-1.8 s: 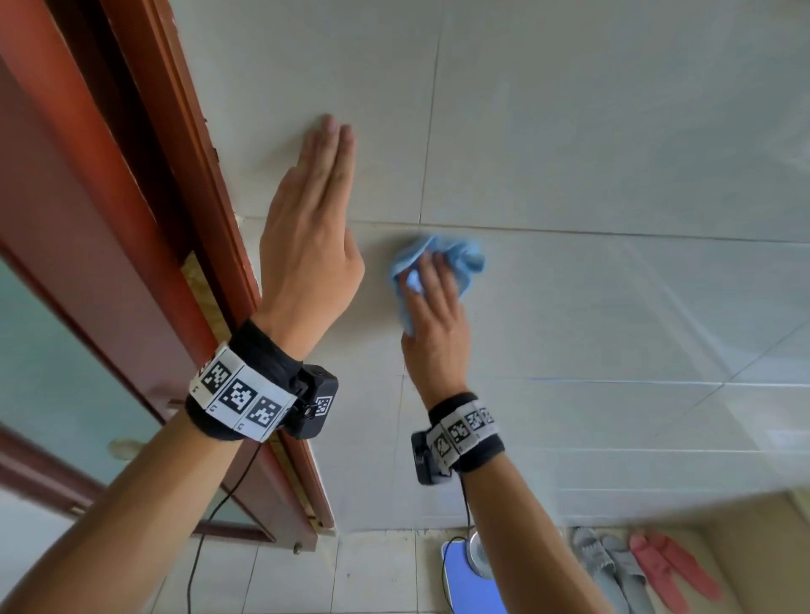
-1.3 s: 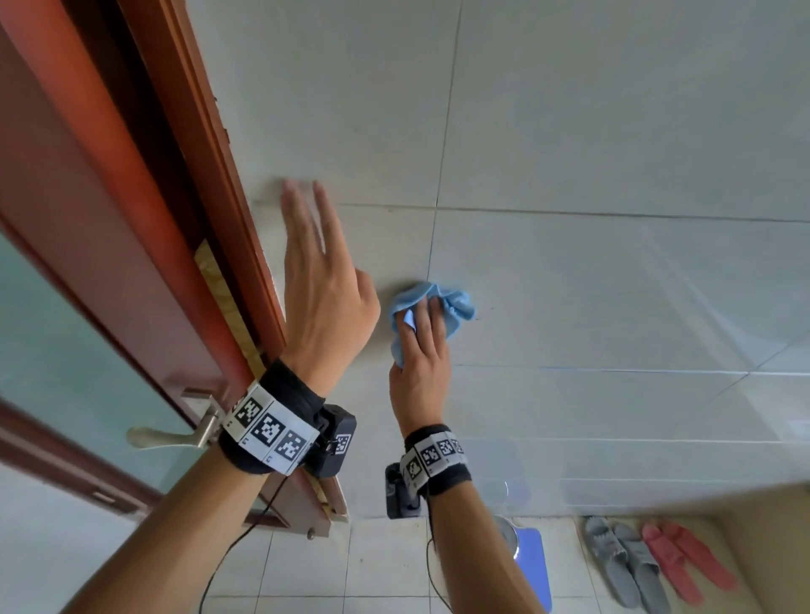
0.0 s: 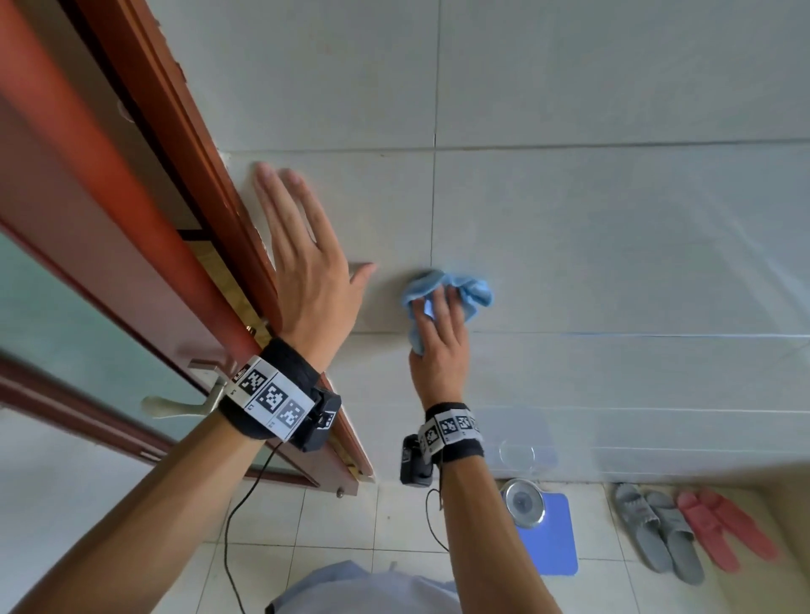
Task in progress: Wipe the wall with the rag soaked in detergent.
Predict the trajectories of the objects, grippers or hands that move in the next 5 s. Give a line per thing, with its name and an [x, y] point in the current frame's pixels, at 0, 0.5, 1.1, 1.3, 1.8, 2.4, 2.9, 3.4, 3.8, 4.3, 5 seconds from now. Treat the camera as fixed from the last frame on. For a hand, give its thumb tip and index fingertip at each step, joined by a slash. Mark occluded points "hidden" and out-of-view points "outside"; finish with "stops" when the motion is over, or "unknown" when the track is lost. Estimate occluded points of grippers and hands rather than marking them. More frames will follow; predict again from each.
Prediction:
light blue cleaning rag: [445, 299] [445, 346] [455, 355] [441, 351] [531, 355] [646, 354] [788, 366] outside [792, 362] [723, 357] [790, 263]
left hand: [379, 263]/[285, 185] [360, 289]/[357, 211] [384, 302]/[393, 224] [415, 296]/[431, 219] [458, 287]/[477, 206] [571, 283]/[576, 204] [757, 277]/[795, 181] outside outside [782, 200]/outside [667, 199]/[669, 111]
right hand: [433, 337]/[421, 300] [426, 340]/[453, 325] [441, 396]/[431, 350] [429, 386]/[408, 352] [528, 398]/[511, 357] [642, 397]/[622, 357] [772, 400]/[779, 357] [784, 373]/[795, 348] [752, 389]/[760, 352] [700, 394]/[711, 345] [748, 309]/[763, 248]

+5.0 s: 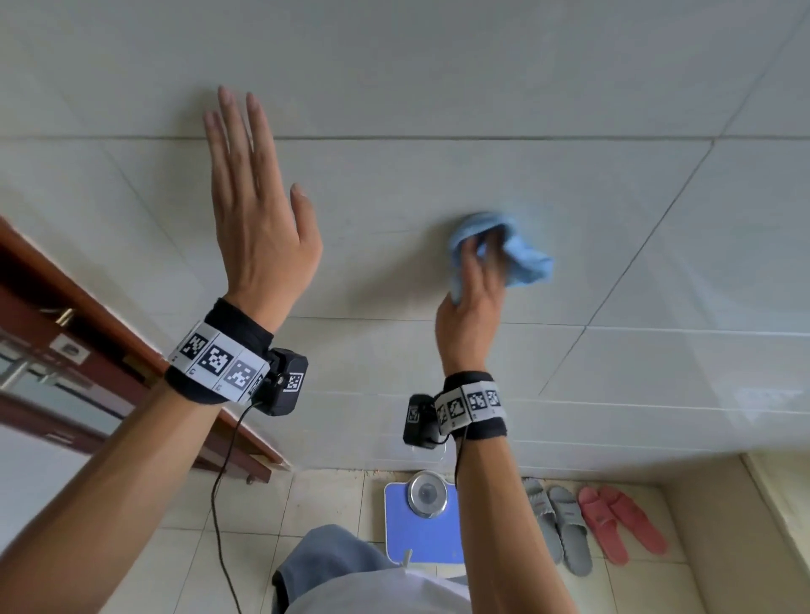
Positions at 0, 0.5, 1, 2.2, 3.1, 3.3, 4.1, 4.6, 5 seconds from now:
light blue cleaning rag: [496, 253] [427, 215] [372, 183] [408, 319] [581, 294] [462, 295] [419, 193] [285, 205] [235, 327]
left hand: [289, 187]/[239, 108] [188, 189]/[137, 116] [141, 193]/[105, 114] [176, 265]/[148, 202] [381, 240]/[373, 172] [362, 240]/[351, 169] [271, 212]/[138, 176] [140, 203]/[13, 185] [89, 226]/[18, 188]
right hand: [471, 296]/[469, 239] [402, 272]/[395, 202] [346, 246]/[337, 173] [375, 337]/[407, 302] [523, 305]/[567, 271] [433, 327]/[430, 281] [393, 249]/[384, 177] [277, 254]/[247, 198] [254, 371]/[231, 356]

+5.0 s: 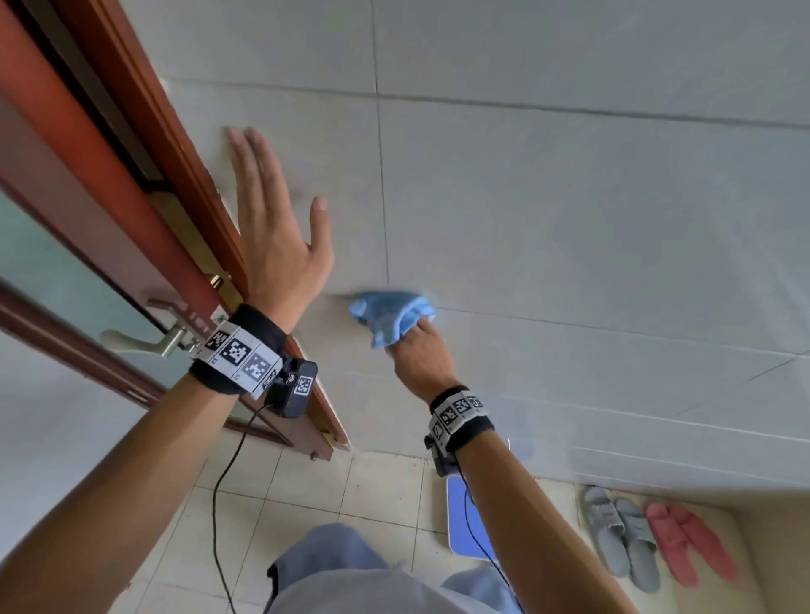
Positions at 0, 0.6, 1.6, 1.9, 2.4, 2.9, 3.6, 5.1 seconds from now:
light blue cleaning rag: [391, 314] [413, 359] [538, 299] outside [748, 270] outside outside outside
left hand: [316, 196]/[253, 147] [343, 238]/[291, 186] [487, 257]/[468, 148] [567, 249]/[576, 119] [687, 257]/[773, 97] [750, 240]/outside [762, 239]/outside outside
right hand: [409, 363]/[385, 344] [432, 393]/[419, 387] [559, 332]/[528, 315] [739, 204]/[752, 141] [732, 301]/[708, 271] outside outside outside

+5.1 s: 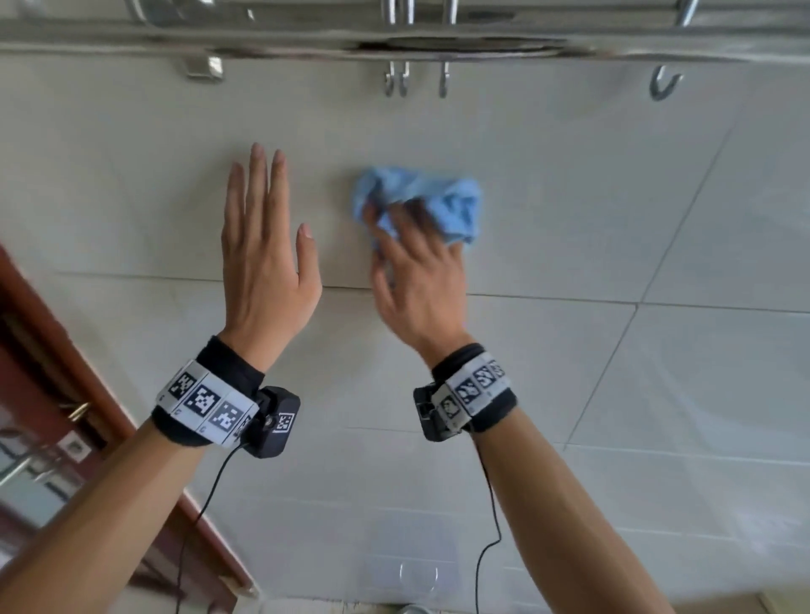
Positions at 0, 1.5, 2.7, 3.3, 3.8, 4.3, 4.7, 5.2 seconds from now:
light blue cleaning rag: [420, 204] [496, 180] outside [537, 312] [299, 281] [218, 325] [218, 378] [129, 161]
left hand: [292, 226]/[263, 160] [201, 252]/[203, 180] [437, 243]/[455, 166] [372, 316]/[332, 209] [193, 352]/[106, 240] [152, 345]/[83, 244] [152, 346]/[88, 247] [145, 338]/[39, 242]
right hand: [378, 258]/[374, 233] [455, 215]/[475, 161] [727, 224]/[777, 166] [497, 338]/[493, 306] [285, 320]/[277, 303] [209, 357]/[200, 337] [216, 402]/[213, 389] [111, 215]/[107, 179]

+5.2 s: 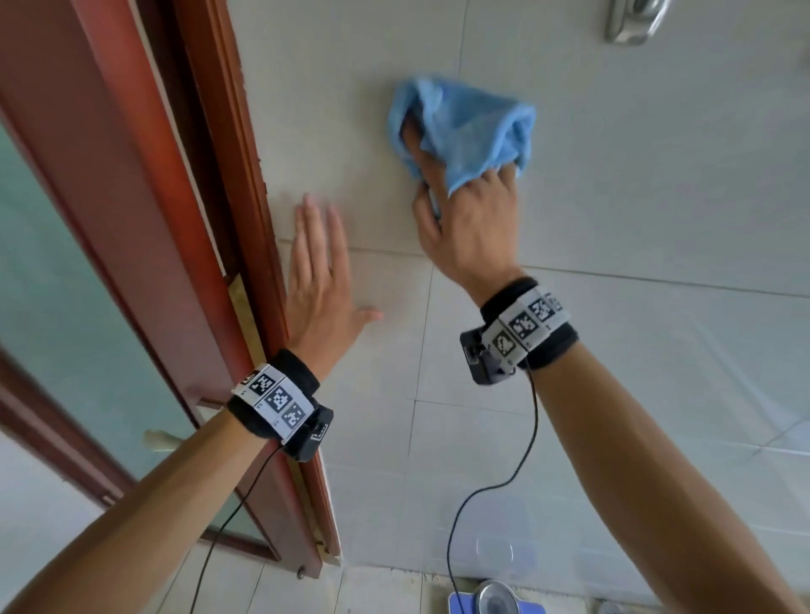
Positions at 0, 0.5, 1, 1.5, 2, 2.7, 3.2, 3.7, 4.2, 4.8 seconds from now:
light blue cleaning rag: [463, 129] [414, 121] [450, 291] [449, 346] [469, 374] [780, 353] [588, 462] outside outside outside
left hand: [388, 317]/[322, 212] [377, 314]/[297, 215] [392, 319]/[331, 218] [416, 319]/[366, 218] [446, 327]/[425, 249] [641, 375]/[626, 320] [562, 472]/[513, 431] outside outside outside
right hand: [426, 188]/[420, 148] [386, 182]/[380, 147] [450, 324]/[436, 307] [442, 377]/[427, 358] [475, 400]/[466, 390] [786, 355]/[788, 322] [594, 435]/[567, 421] [207, 608]/[188, 598] outside outside

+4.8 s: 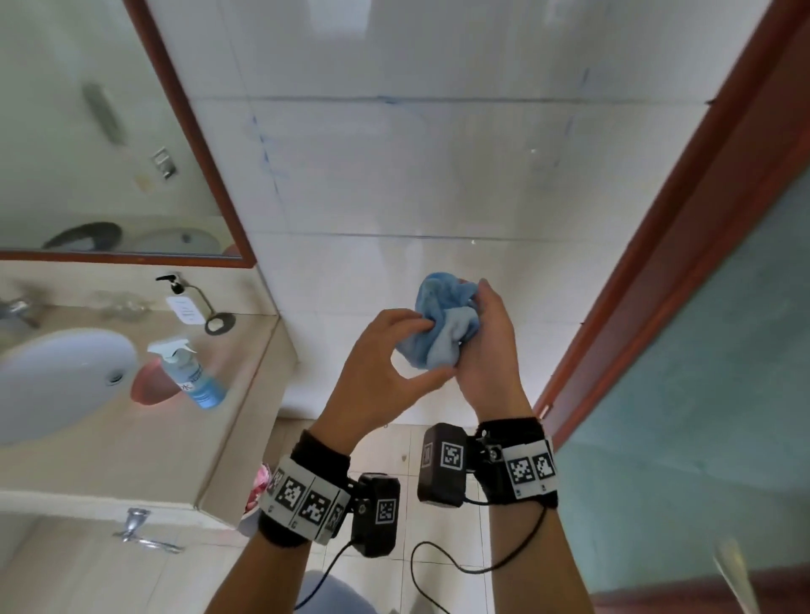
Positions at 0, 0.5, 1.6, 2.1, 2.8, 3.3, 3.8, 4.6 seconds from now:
light blue cleaning rag: [440, 320] [397, 278] [368, 53] outside outside outside outside [223, 39]
left hand: [450, 369]/[435, 327] [387, 264]/[386, 257] [331, 64]/[326, 48] outside outside outside outside [209, 66]/outside
right hand: [471, 276]/[443, 291] [429, 260]/[413, 266] [361, 47]/[373, 37] outside outside outside outside [229, 50]/[218, 33]

